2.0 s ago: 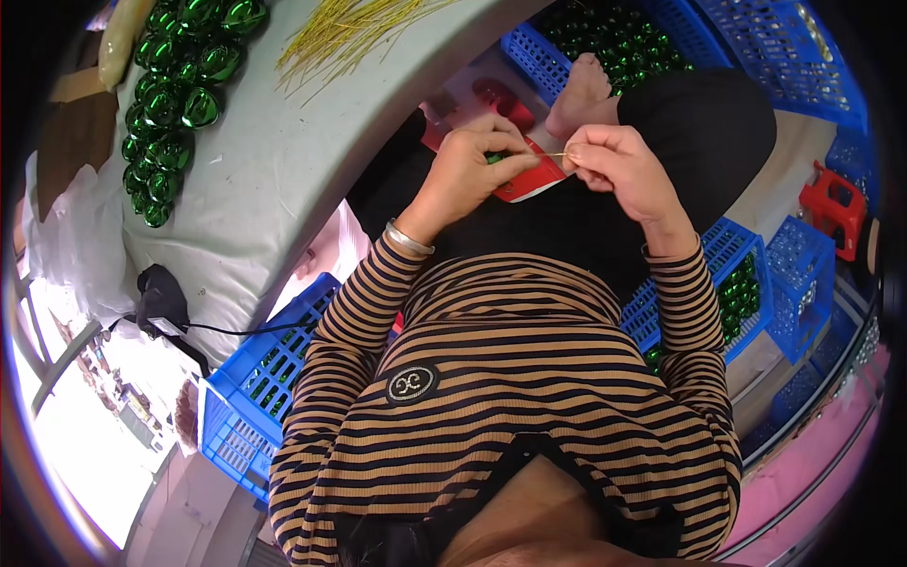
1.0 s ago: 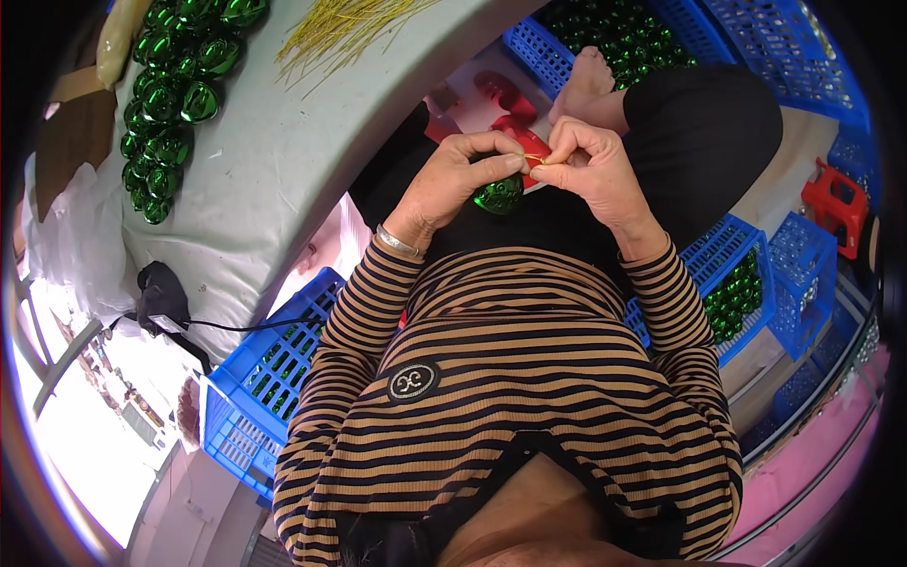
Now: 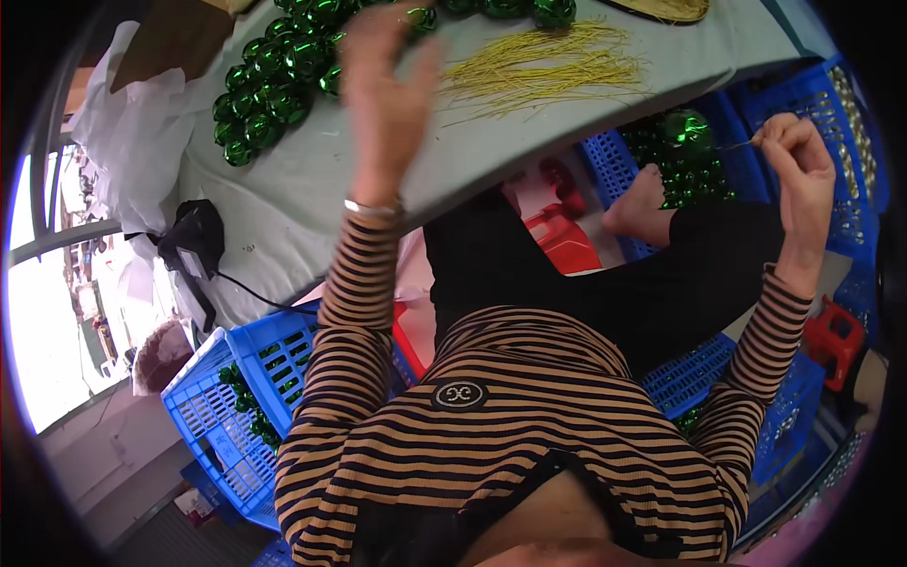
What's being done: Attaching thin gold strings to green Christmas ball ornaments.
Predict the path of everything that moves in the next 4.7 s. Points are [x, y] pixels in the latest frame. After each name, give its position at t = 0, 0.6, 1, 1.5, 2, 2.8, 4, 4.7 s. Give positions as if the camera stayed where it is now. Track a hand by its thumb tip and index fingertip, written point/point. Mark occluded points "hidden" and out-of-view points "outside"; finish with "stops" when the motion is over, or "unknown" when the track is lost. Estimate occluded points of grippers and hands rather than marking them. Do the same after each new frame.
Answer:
green ball ornament: [418, 20] [306, 94] [545, 230] [555, 217] [571, 218] [575, 232] [572, 259] [575, 260]
thin gold string: hidden hidden [541, 69] [631, 153] [620, 232] [595, 253] [585, 256] [611, 243]
left hand: [447, 46]/[422, 10] [279, 80]/[283, 67] [534, 230]/[550, 190] [540, 201]/[559, 187] [558, 195]/[577, 192] [572, 200]/[586, 201] [591, 231]/[594, 244] [599, 253]/[599, 256]
right hand: [762, 146]/[771, 145] [534, 68]/[542, 62] [546, 52]/[544, 52] [631, 142]/[624, 145] [643, 264]/[638, 266] [600, 256]/[594, 254] [614, 249]/[612, 243] [617, 235]/[610, 235]

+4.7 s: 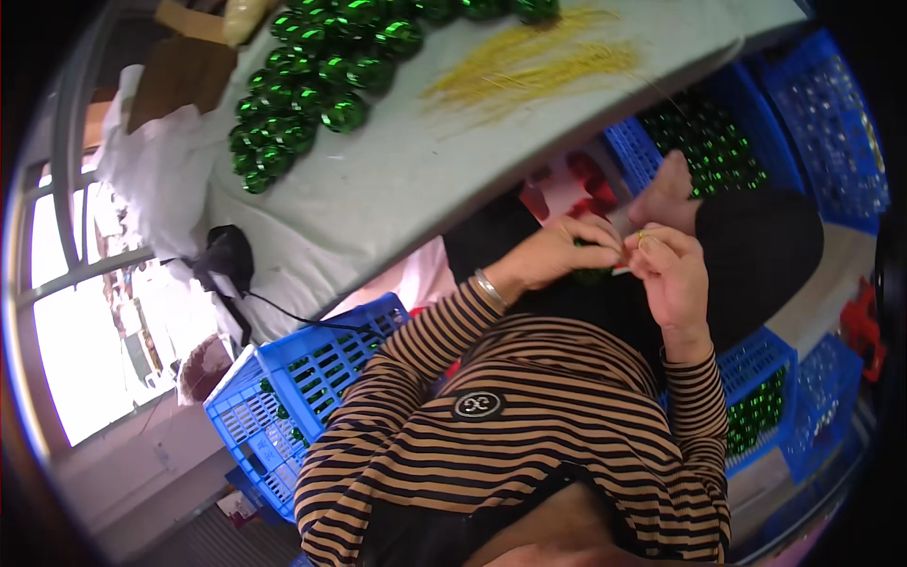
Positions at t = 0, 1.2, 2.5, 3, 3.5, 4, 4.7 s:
green ball ornament: [343, 112] [343, 112] [390, 170] [582, 244] [598, 223] [604, 230] [599, 246]
thin gold string: [628, 247] [652, 244] hidden hidden hidden hidden hidden
thin gold string: hidden hidden hidden [555, 47] [635, 255] [630, 242] [616, 250]
left hand: [616, 258]/[618, 260] [622, 253]/[620, 244] [338, 180]/[391, 125] [563, 217]/[590, 205] [583, 200]/[606, 193] [602, 231]/[612, 201] [601, 213]/[616, 219]
right hand: [633, 238]/[626, 239] [668, 251]/[687, 249] [515, 70]/[513, 69] [594, 90]/[586, 87] [651, 267]/[641, 275] [641, 260]/[634, 267] [624, 265]/[621, 267]

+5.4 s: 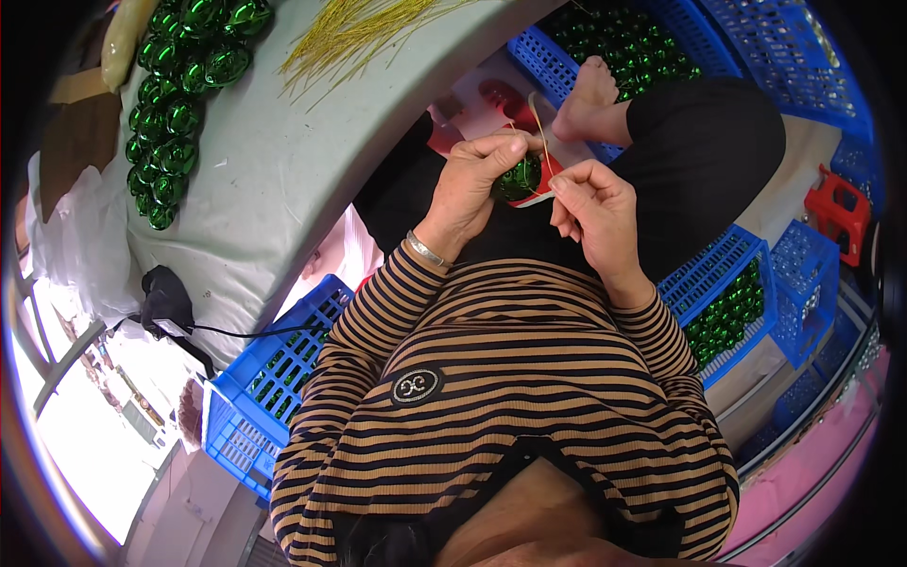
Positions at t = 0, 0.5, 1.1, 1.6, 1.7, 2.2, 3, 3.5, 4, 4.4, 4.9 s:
green ball ornament: [516, 173] [513, 194] [512, 206] [498, 181] [491, 176] [492, 173] [562, 42] hidden hidden hidden hidden
green ball ornament: [227, 65] [227, 65] [227, 65] [227, 65] [227, 65] [227, 65] [227, 65] [219, 79] [423, 157] [477, 146] [515, 156]
thin gold string: [546, 156] [520, 197] [543, 187] [536, 164] [528, 167] [536, 187] [643, 21] hidden hidden hidden hidden
thin gold string: hidden hidden hidden hidden hidden hidden hidden hidden outside [487, 88] [548, 154]
left hand: [520, 140]/[535, 143] [523, 155]/[536, 168] [537, 180]/[540, 196] [528, 185]/[531, 186] [522, 186]/[523, 182] [523, 193]/[521, 186] [407, 14]/outside [243, 64]/[203, 50] [348, 147]/[430, 100] [458, 139]/[470, 107] [513, 152]/[519, 117]
right hand: [558, 182]/[554, 186] [564, 195]/[560, 189] [560, 186]/[554, 178] [552, 157]/[553, 149] [548, 170]/[549, 163] [536, 199]/[556, 196] [713, 35]/[729, 42] outside outside [534, 106]/[533, 117] [573, 177]/[571, 183]

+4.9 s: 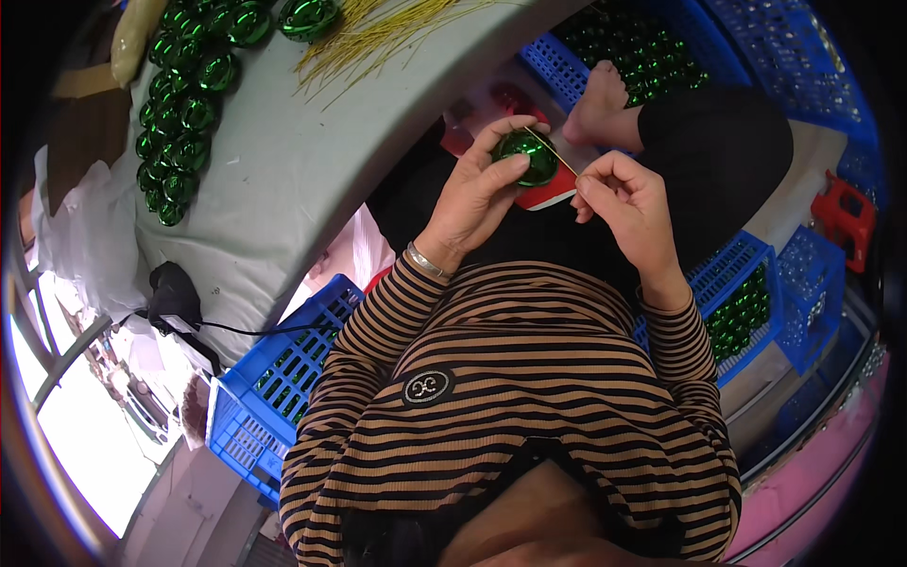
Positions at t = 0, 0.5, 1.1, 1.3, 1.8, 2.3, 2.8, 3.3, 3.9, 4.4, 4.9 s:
green ball ornament: [526, 157] [529, 171] [531, 173] [530, 177] [522, 205] [524, 178] [506, 168] [512, 162] [536, 116] hidden hidden
green ball ornament: [308, 17] [308, 17] [308, 17] [308, 17] [308, 17] [308, 17] [308, 17] [308, 17] [308, 17] [296, 26] [425, 154]
thin gold string: [558, 156] [548, 172] [554, 156] [549, 158] [542, 200] [567, 169] [547, 171] [556, 175] [608, 133] hidden hidden
left hand: [524, 154]/[530, 119] [521, 135]/[539, 134] [536, 140]/[551, 142] [540, 146]/[554, 149] [548, 188]/[547, 202] [531, 152]/[545, 161] [536, 180]/[536, 172] [544, 186]/[545, 175] [562, 142]/[569, 124] [321, 18]/outside [386, 134]/[438, 107]
right hand: [582, 179]/[580, 185] [565, 180]/[560, 186] [567, 169]/[564, 175] [557, 176]/[561, 184] [571, 167]/[559, 149] [592, 174]/[585, 176] [562, 169]/[566, 161] [552, 190]/[575, 185] [645, 141]/[671, 136] outside outside

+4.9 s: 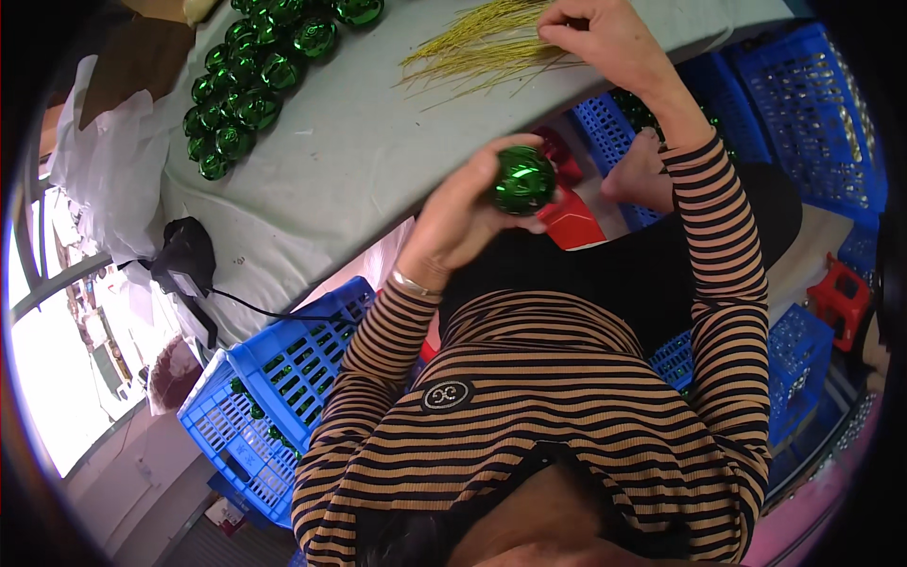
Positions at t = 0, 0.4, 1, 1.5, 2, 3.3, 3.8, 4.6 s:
green ball ornament: [522, 180] [548, 197] [584, 199] [586, 198] [583, 207] [589, 225] [576, 244] [567, 214]
thin gold string: [546, 43] [614, 59] [636, 232] [636, 238] [595, 213] [610, 199] [595, 253] [595, 222]
left hand: [491, 153]/[531, 141] [542, 186]/[558, 165] [561, 167]/[590, 175] [561, 164]/[597, 179] [567, 174]/[587, 173] [612, 211]/[612, 206] [611, 237]/[606, 240] [584, 232]/[582, 225]
right hand: [551, 31]/[547, 24] [615, 36]/[610, 48] [647, 256]/[646, 253] [646, 267]/[647, 265] [612, 245]/[611, 247] [606, 220]/[602, 218] [621, 230]/[620, 215] [605, 227]/[608, 227]

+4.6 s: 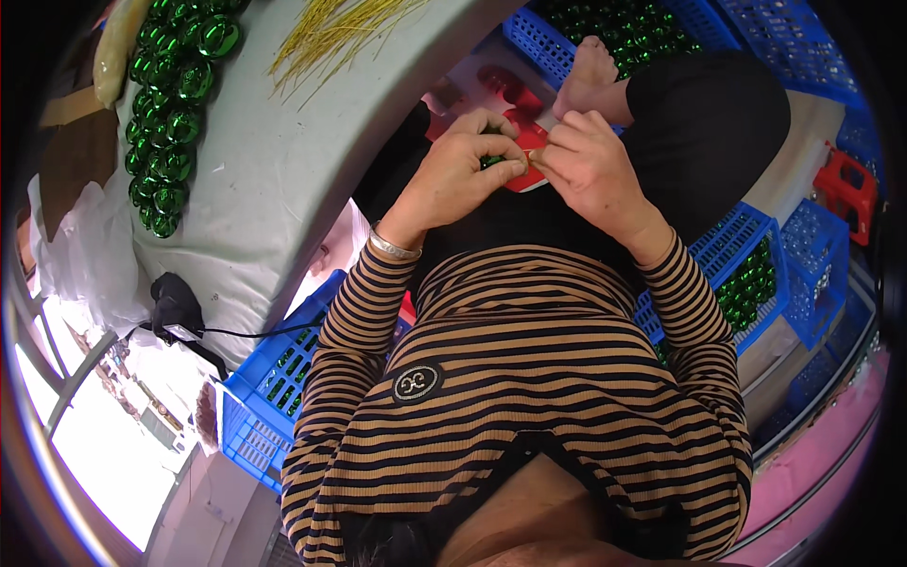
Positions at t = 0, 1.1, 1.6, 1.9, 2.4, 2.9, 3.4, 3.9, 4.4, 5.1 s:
green ball ornament: [493, 156] [519, 82] hidden hidden hidden hidden hidden hidden hidden hidden
green ball ornament: [217, 38] [217, 38] [223, 24] [188, 58] [437, 133] [499, 129] [528, 136] [531, 155] [523, 151] [525, 165]
thin gold string: [531, 156] [603, 104] hidden hidden hidden hidden hidden hidden hidden hidden
thin gold string: hidden hidden hidden hidden outside [548, 103] [556, 122] [534, 123] [554, 109] [543, 165]
left hand: [521, 171]/[519, 162] [550, 114]/[551, 103] [244, 21]/[212, 7] [217, 35]/[182, 29] [380, 118]/[432, 85] [472, 117]/[496, 97] [542, 149]/[526, 100] [523, 122]/[538, 115] [521, 105]/[534, 105] [538, 126]/[550, 129]
right hand: [544, 158]/[547, 157] [644, 111]/[671, 108] outside [378, 10]/outside outside [585, 115]/[581, 112] [580, 135]/[584, 132] [551, 148]/[561, 133] [572, 147]/[560, 146] [557, 160]/[559, 168]

